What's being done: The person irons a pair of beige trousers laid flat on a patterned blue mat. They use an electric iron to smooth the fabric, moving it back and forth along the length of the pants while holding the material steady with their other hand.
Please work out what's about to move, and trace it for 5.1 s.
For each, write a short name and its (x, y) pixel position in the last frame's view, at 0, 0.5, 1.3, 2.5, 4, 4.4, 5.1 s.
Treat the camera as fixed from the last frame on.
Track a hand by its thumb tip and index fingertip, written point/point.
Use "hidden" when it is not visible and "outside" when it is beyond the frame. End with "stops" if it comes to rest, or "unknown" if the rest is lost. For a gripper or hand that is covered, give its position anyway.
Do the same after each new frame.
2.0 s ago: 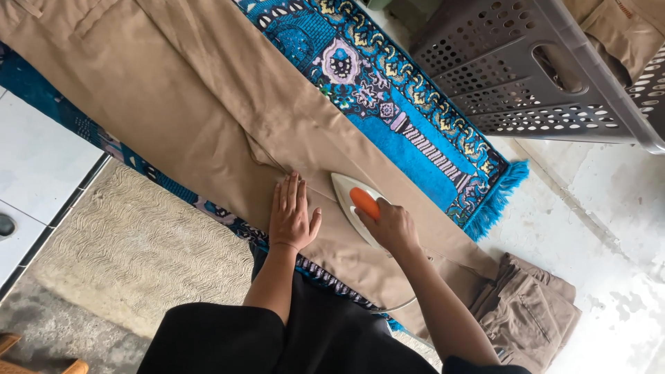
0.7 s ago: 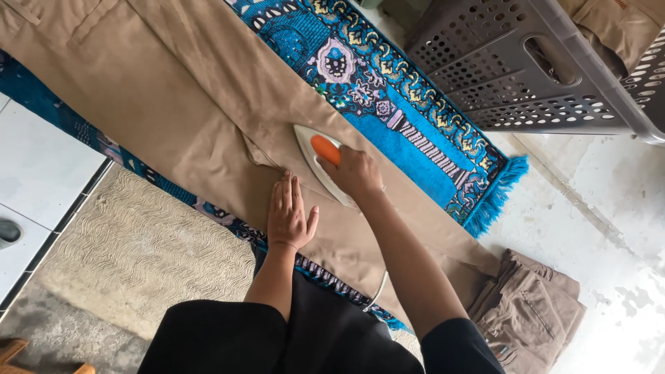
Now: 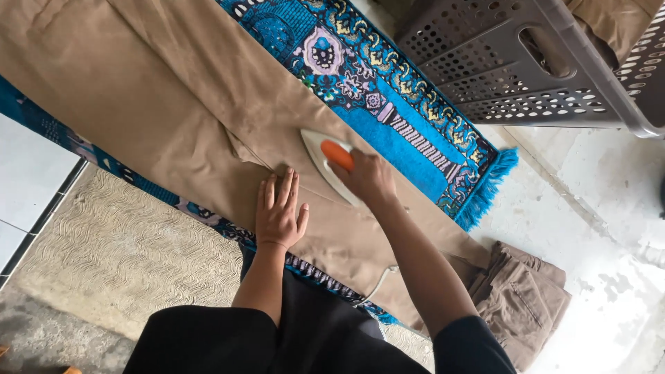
white electric iron with orange handle: (336, 164) (357, 139) (448, 227) (337, 160) (365, 190) (304, 130) (453, 260)
left hand: (306, 204)/(297, 174) (304, 204)/(296, 173) (304, 203)/(297, 173) (299, 203)/(292, 175) (257, 143)/(265, 105) (251, 137)/(255, 99) (251, 133)/(258, 96)
right hand: (330, 166)/(351, 161) (347, 132)/(368, 127) (446, 217)/(459, 225) (331, 160)/(352, 159) (374, 175)/(374, 194) (298, 113)/(311, 139) (472, 248)/(468, 269)

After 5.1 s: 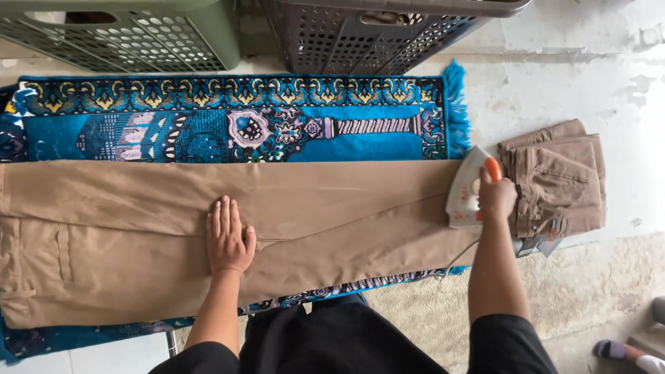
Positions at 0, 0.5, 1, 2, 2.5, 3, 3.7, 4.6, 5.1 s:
white electric iron with orange handle: (475, 188) (431, 191) (257, 205) (192, 191) (239, 188) (215, 206) (238, 216) (149, 212) (89, 204)
left hand: (251, 229)/(234, 202) (254, 229)/(235, 201) (157, 210)/(144, 188) (43, 200)/(18, 186) (93, 180)/(93, 155) (94, 180)/(93, 154) (106, 213)/(108, 187) (99, 241)/(58, 217) (84, 238)/(40, 223)
right hand: (482, 168)/(493, 185) (432, 173)/(437, 186) (243, 198)/(268, 199) (175, 188)/(202, 180) (230, 187)/(250, 179) (206, 206)/(233, 205) (230, 224)/(253, 216) (139, 220)/(167, 207) (72, 210)/(107, 194)

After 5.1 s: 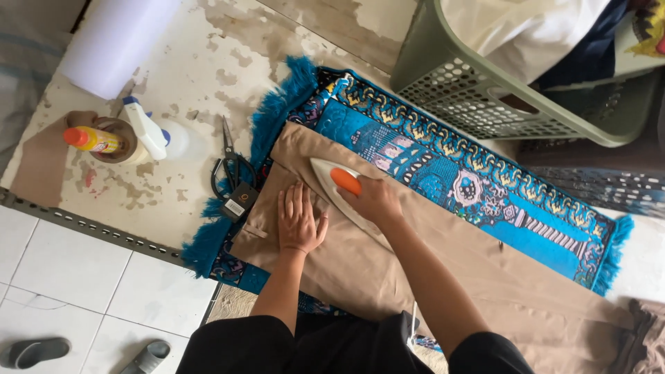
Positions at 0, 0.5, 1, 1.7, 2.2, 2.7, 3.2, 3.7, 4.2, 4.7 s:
white electric iron with orange handle: (347, 191) (339, 183) (339, 172) (346, 176) (400, 214) (415, 247) (440, 240) (409, 247) (382, 235) (368, 225)
left hand: (325, 213)/(307, 187) (325, 214)/(309, 185) (325, 215)/(312, 186) (325, 214)/(313, 185) (325, 215)/(314, 185) (326, 214)/(314, 184) (326, 215)/(313, 185) (325, 214)/(313, 185) (325, 216)/(322, 186) (322, 217)/(321, 186)
right hand: (339, 191)/(358, 188) (330, 181)/(349, 179) (330, 170)/(350, 170) (336, 168)/(355, 171) (391, 202)/(412, 205) (410, 250)/(428, 250) (437, 228)/(452, 235) (404, 253)/(419, 248) (373, 243)/(393, 241) (359, 231)/(381, 235)

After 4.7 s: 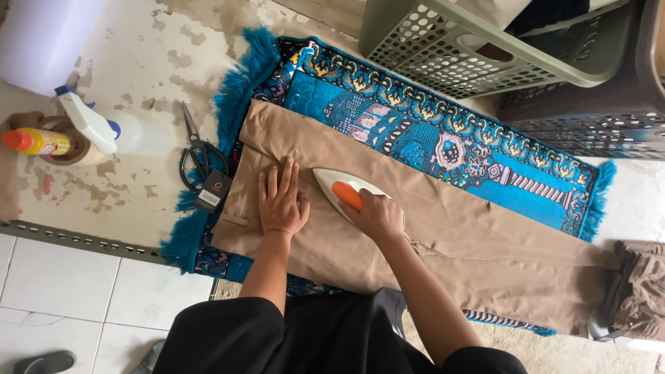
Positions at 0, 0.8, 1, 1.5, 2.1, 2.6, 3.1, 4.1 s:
white electric iron with orange handle: (350, 198) (367, 214) (371, 209) (385, 195) (307, 150) (299, 153) (304, 162) (331, 166)
left hand: (302, 195)/(295, 163) (299, 197)/(295, 163) (298, 196)/(295, 163) (300, 197)/(297, 164) (301, 200)/(290, 174) (299, 197)/(287, 168) (299, 198)/(283, 175) (307, 190)/(286, 161)
right hand: (341, 205)/(364, 206) (359, 225)/(379, 221) (363, 216)/(383, 215) (376, 191)/(398, 193) (296, 147)/(318, 144) (288, 150)/(311, 145) (297, 161)/(318, 149) (322, 163)/(345, 164)

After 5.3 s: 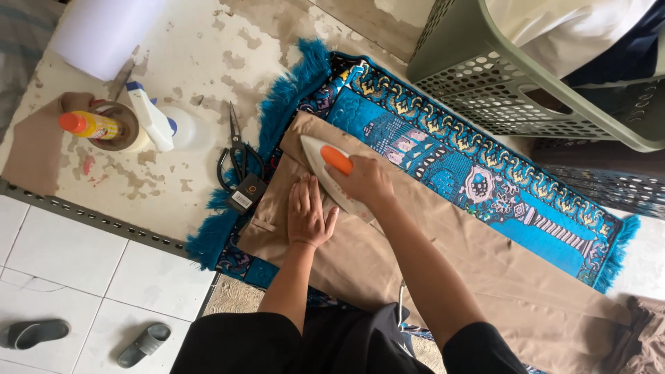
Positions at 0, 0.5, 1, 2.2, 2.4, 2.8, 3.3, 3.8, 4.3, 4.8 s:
white electric iron with orange handle: (336, 173) (345, 174) (375, 191) (416, 243) (416, 242) (417, 221) (457, 284) (427, 248) (353, 187) (337, 170)
left hand: (338, 208)/(314, 178) (339, 209)/(315, 178) (337, 207)/(325, 177) (336, 206)/(327, 177) (336, 206)/(327, 177) (336, 207)/(326, 178) (337, 207)/(328, 179) (337, 208)/(326, 180) (297, 134)/(281, 131) (285, 134)/(281, 145)
right hand: (326, 170)/(347, 170) (334, 170)/(360, 168) (365, 188)/(387, 192) (408, 247)/(429, 249) (407, 244)/(428, 248) (410, 217)/(431, 218) (449, 296)/(463, 287) (421, 253)/(439, 248) (347, 184)/(364, 186) (329, 159)/(349, 164)

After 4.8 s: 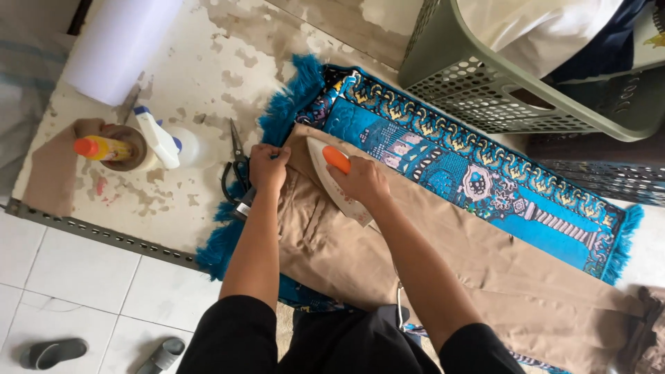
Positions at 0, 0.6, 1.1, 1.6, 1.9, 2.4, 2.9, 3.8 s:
white electric iron with orange handle: (337, 177) (337, 170) (347, 179) (338, 174) (334, 170) (341, 178) (358, 194) (458, 317)
left hand: (285, 146)/(282, 156) (287, 147)/(282, 158) (286, 146)/(280, 158) (282, 147)/(281, 158) (281, 145)/(280, 157) (281, 146)/(279, 156) (283, 146)/(280, 155) (366, 242)/(363, 240)
right hand: (328, 167)/(348, 170) (328, 169)/(350, 166) (334, 174)/(353, 169) (329, 172)/(351, 168) (323, 170)/(346, 169) (331, 175)/(354, 173) (349, 194)/(371, 198) (455, 327)/(463, 330)

